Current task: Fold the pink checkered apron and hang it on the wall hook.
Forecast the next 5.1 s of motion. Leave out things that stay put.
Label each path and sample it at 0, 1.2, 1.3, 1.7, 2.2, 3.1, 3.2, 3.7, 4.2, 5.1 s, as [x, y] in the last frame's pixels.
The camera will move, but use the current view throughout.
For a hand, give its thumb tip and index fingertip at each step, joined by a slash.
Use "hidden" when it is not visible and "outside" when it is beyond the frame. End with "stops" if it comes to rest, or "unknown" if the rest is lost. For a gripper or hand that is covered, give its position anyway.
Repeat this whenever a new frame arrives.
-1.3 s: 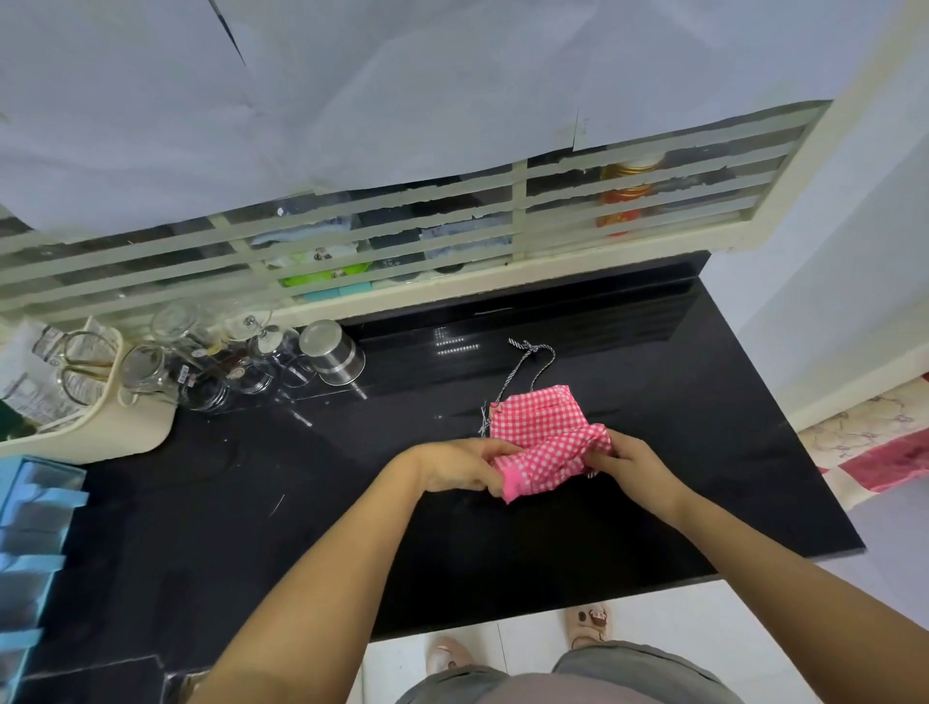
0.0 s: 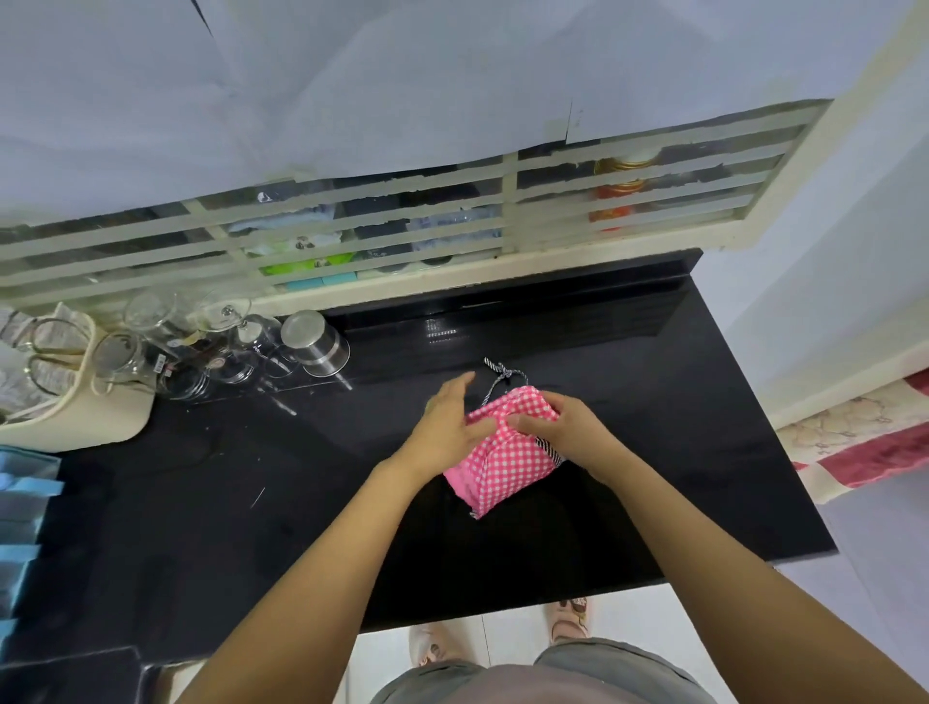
pink checkered apron: [505, 450] [477, 472] [465, 468] [418, 480] [383, 409] [401, 410] [445, 443] [464, 518] [380, 430] [379, 405]
left hand: [504, 419]/[474, 374] [519, 531]/[504, 434] [506, 521]/[506, 444] [447, 551]/[480, 489] [426, 453]/[420, 401] [442, 434]/[405, 369] [471, 475]/[458, 387] [471, 519]/[459, 507] [428, 445]/[418, 401] [416, 435]/[398, 415]
right hand: [508, 417]/[510, 406] [416, 358]/[468, 381] [409, 324]/[481, 365] [388, 382]/[421, 385] [426, 399]/[418, 448] [494, 355]/[457, 302] [498, 403]/[447, 354] [400, 477]/[359, 442] [454, 406]/[525, 453] [388, 366]/[385, 314]

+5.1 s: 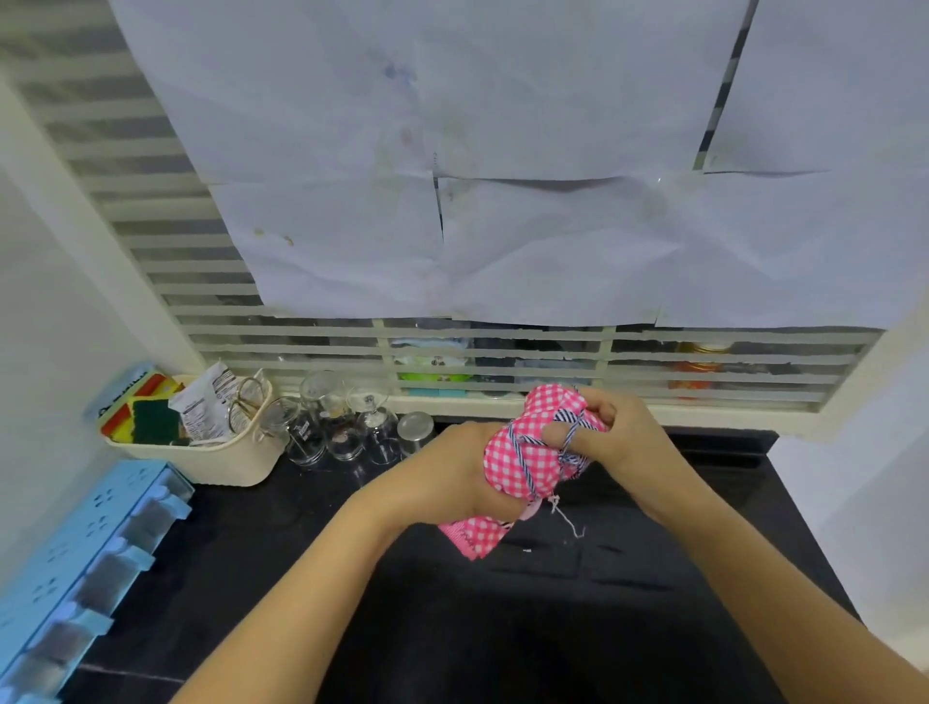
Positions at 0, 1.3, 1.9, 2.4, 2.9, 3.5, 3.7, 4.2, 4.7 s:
pink checkered apron: [520, 464] [241, 381] [59, 387] [5, 244] outside hidden outside outside outside
left hand: [533, 501]/[528, 478] [281, 405]/[245, 363] [121, 404]/[103, 362] [30, 274]/[11, 220] outside unknown
right hand: [543, 431]/[539, 404] [233, 408]/[245, 376] [32, 346]/outside outside outside unknown

